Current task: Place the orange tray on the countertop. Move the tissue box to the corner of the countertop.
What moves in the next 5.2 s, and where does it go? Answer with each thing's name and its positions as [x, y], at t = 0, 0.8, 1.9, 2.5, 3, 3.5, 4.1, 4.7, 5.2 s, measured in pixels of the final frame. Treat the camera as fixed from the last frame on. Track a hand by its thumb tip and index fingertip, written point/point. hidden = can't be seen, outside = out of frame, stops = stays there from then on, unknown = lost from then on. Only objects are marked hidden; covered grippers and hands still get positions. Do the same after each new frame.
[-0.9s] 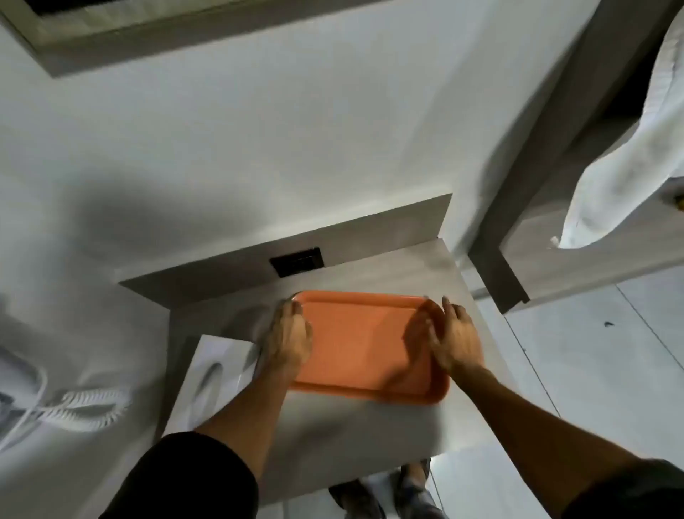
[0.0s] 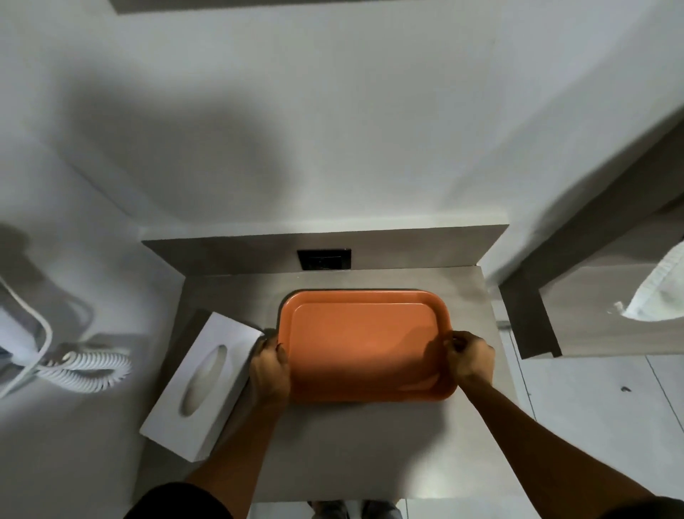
orange plastic tray: [366, 346] [363, 343] [361, 318] stops
white tissue box: [203, 385] [203, 385] [203, 385] [203, 385] [203, 385] [204, 379] [197, 323] [197, 315] [193, 319]
left hand: [278, 347]/[275, 341] [304, 356]/[291, 331] [344, 396]/[324, 357] [313, 378]/[295, 343] [227, 396]/[186, 364] [228, 407]/[179, 374] [228, 342]/[171, 330] [228, 329]/[172, 320] [217, 368]/[188, 348]
right hand: [450, 344]/[451, 339] [424, 363]/[439, 335] [384, 404]/[388, 364] [352, 403]/[351, 360] [270, 429]/[262, 383] [262, 433]/[260, 388] [260, 433]/[259, 388] [261, 432]/[259, 390] [258, 350]/[229, 312]

